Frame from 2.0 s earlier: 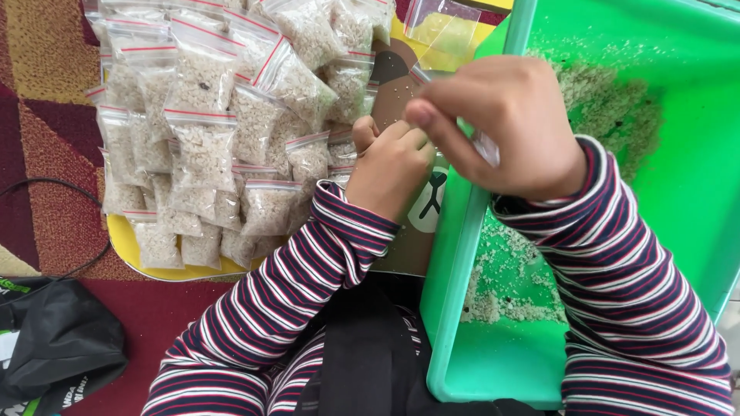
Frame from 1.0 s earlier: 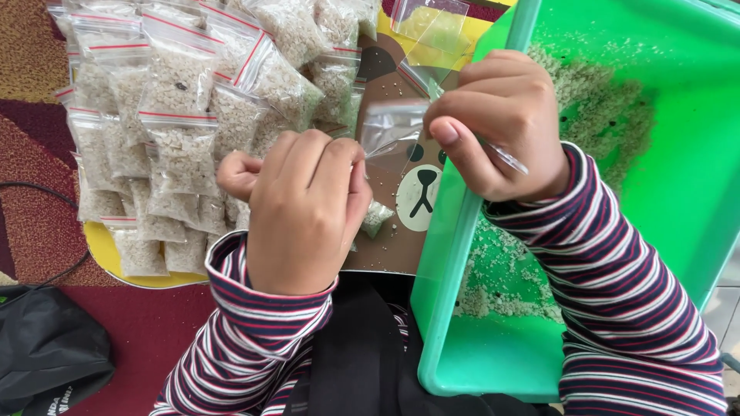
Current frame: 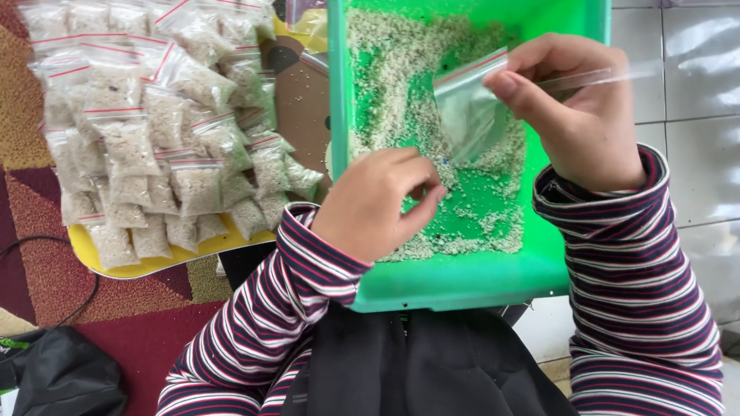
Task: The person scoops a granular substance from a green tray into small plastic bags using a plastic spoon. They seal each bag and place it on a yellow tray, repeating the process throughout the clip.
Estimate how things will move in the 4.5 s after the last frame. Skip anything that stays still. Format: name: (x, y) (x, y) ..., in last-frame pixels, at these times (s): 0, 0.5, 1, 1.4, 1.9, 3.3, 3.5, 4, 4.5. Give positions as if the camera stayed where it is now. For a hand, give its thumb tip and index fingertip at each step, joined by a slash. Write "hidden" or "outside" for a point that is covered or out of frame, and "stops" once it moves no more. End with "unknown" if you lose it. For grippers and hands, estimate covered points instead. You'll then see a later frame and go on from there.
small clear zip bag with red seal: (471, 107) (449, 147) (428, 162) (439, 158) (435, 155) (426, 125) (431, 131) (437, 142) (425, 129)
clear plastic spoon: (555, 84) (510, 119) (519, 145) (495, 140) (495, 132) (465, 135) (468, 137) (477, 131) (484, 120)
left hand: (442, 186)/(428, 195) (444, 139)/(434, 153) (431, 163)/(401, 171) (446, 164)/(428, 165) (425, 155)/(418, 160) (435, 139)/(428, 147) (430, 139)/(428, 150) (440, 174)/(444, 123) (435, 146)/(437, 115)
right hand: (486, 78)/(496, 83) (461, 137)/(459, 135) (473, 147)/(470, 151) (451, 153)/(453, 150) (445, 135)/(465, 138) (433, 136)/(439, 151) (435, 135)/(456, 151) (445, 141)/(471, 154) (442, 110)/(445, 124)

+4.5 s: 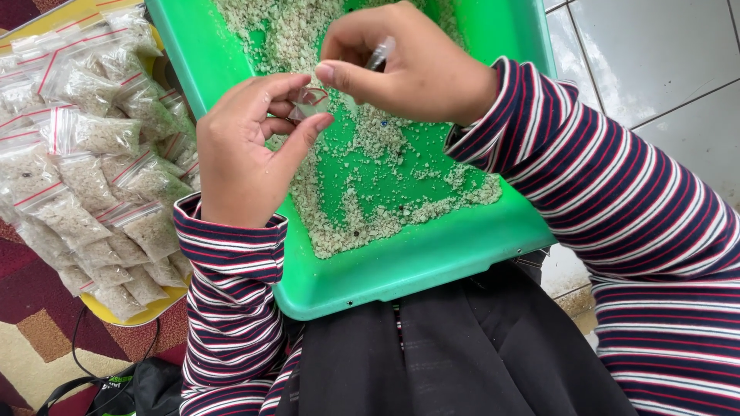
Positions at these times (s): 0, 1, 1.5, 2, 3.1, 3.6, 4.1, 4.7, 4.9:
small clear zip bag with red seal: (308, 102) (298, 101) (321, 80) (307, 113) (296, 93) (319, 110) (321, 115) (329, 136) (335, 144)
clear plastic spoon: (375, 61) (340, 93) (385, 59) (360, 107) (318, 160) (352, 32) (338, 62) outside (330, 57)
left hand: (328, 115)/(313, 79) (314, 119)/(302, 59) (326, 121)/(314, 115) (334, 115)/(326, 110) (321, 109)/(299, 75) (340, 127)/(319, 91) (344, 132)/(318, 99) (350, 157)/(337, 117) (353, 169)/(345, 122)
right hand: (312, 72)/(334, 83) (301, 104)/(306, 105) (316, 43)/(328, 52) (313, 102)/(304, 108) (302, 149)/(318, 163) (363, 17)/(357, 46) (370, 33)/(336, 32) outside (327, 68)/(338, 83)

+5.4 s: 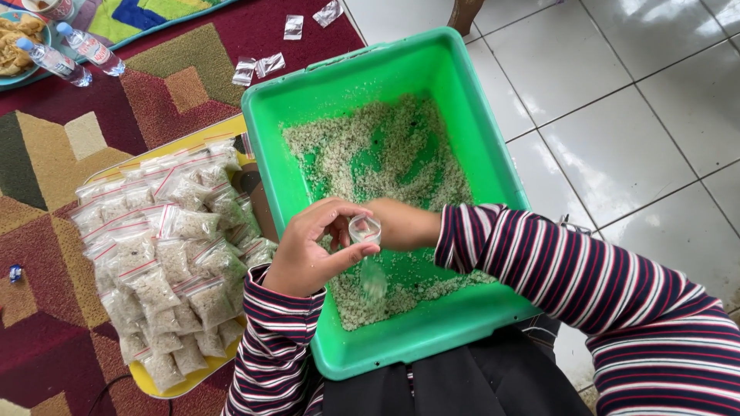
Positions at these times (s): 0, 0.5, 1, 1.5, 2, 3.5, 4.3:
small clear zip bag with red seal: (364, 232) (360, 215) (356, 213) (353, 209) (355, 217) stops
clear plastic spoon: (371, 263) (425, 124) (406, 159) (363, 249) (372, 270) (382, 145) (357, 274)
left hand: (378, 246)/(369, 215) (376, 231)/(363, 206) (370, 225)/(357, 198) (367, 222)/(355, 190) (368, 222)/(357, 194) stops
right hand: (360, 194)/(359, 202) (446, 94)/(424, 107) (423, 151)/(400, 146) (360, 227)/(365, 234) (359, 237)/(360, 249) (389, 134)/(381, 138) (347, 244)/(347, 249)

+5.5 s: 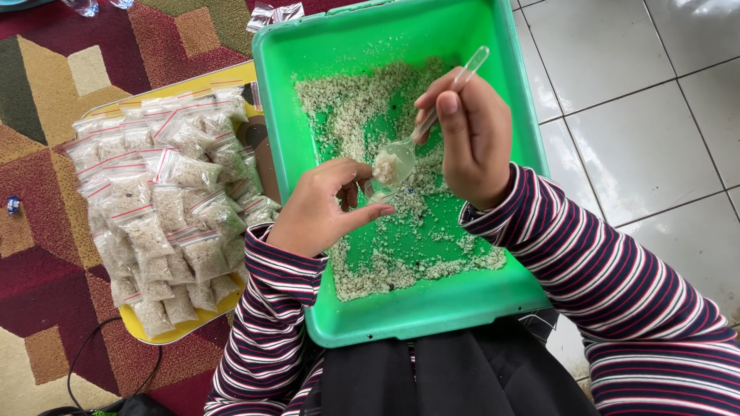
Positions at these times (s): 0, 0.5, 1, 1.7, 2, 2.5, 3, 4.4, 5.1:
small clear zip bag with red seal: (377, 192) (375, 187) (361, 176) (367, 183) (374, 190) (383, 212) (368, 198) (364, 202) (374, 186)
clear plastic spoon: (428, 120) (430, 134) (390, 187) (392, 214) (395, 211) (395, 219) (395, 168) (383, 174) (442, 111)
left hand: (393, 212)/(375, 184) (386, 204)/(375, 178) (354, 170)/(367, 146) (361, 178)/(368, 156) (366, 198)/(372, 159) (379, 238)/(386, 176) (381, 222)/(381, 173) (376, 221)/(373, 184) (388, 207)/(369, 183)
right hand: (450, 97)/(422, 107) (456, 128)/(425, 125) (383, 175)/(378, 179) (368, 210)/(385, 214) (372, 214)/(390, 224) (380, 222)/(376, 223) (378, 186)/(374, 169) (375, 142)/(375, 167) (482, 72)/(446, 95)

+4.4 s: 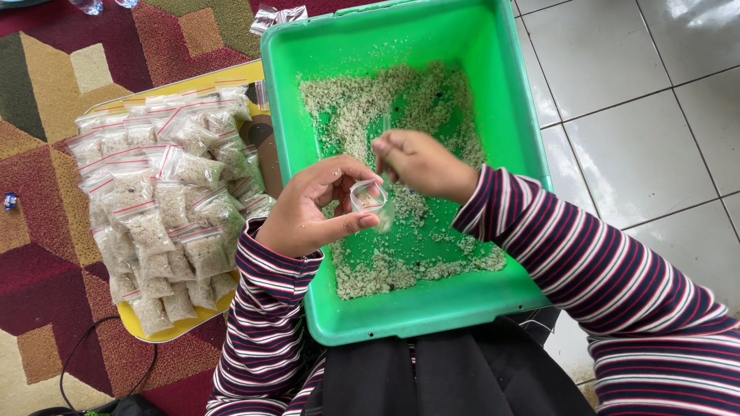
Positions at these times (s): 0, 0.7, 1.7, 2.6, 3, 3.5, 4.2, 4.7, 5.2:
small clear zip bag with red seal: (368, 199) (377, 184) (369, 182) (361, 178) (362, 179) (356, 177) (379, 192) (373, 186) (371, 176)
clear plastic spoon: (385, 173) (447, 110) (413, 194) (374, 215) (362, 247) (405, 154) (436, 162) (445, 120) (393, 181)
left hand: (379, 218)/(376, 181) (391, 204)/(372, 181) (384, 196)/(373, 166) (374, 189)/(365, 157) (373, 189)/(365, 158) (368, 190)/(359, 160) (394, 213)/(378, 183) (376, 185)/(380, 168) (360, 173)/(364, 152)
right hand: (378, 141)/(377, 167) (487, 72)/(450, 95) (400, 160)/(410, 179) (370, 178)/(376, 205) (354, 217)/(363, 250) (408, 99)/(399, 143) (468, 158)/(432, 155) (479, 105)/(439, 114) (365, 210)/(384, 199)

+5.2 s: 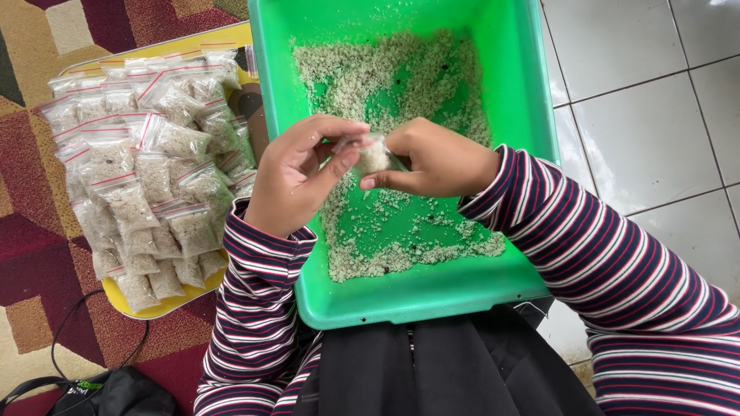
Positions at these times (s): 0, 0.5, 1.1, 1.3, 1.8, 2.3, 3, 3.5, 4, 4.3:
small clear zip bag with red seal: (369, 155) (366, 162) (364, 151) (364, 152) (362, 162) (367, 129) (365, 133) (369, 148) (368, 146) (373, 142)
clear plastic spoon: (393, 162) (384, 157) (417, 139) (421, 134) (427, 131) (434, 119) (429, 125) stops
left hand: (357, 152)/(362, 128) (359, 155)/(351, 150) (354, 145)/(346, 142) (355, 143)/(346, 142) (344, 137)/(344, 142) (367, 152)/(370, 136) (354, 141)/(364, 130) (366, 147)/(361, 167) (367, 148)/(369, 152) (366, 146)/(368, 145)
right hand: (362, 192)/(382, 180) (353, 192)/(354, 170) (359, 166)/(345, 134) (358, 159)/(348, 137) (369, 135)/(367, 139) (380, 116)/(380, 105) (375, 134)/(381, 129) (379, 142)/(373, 138) (377, 151)/(368, 137) (376, 137)/(379, 136)

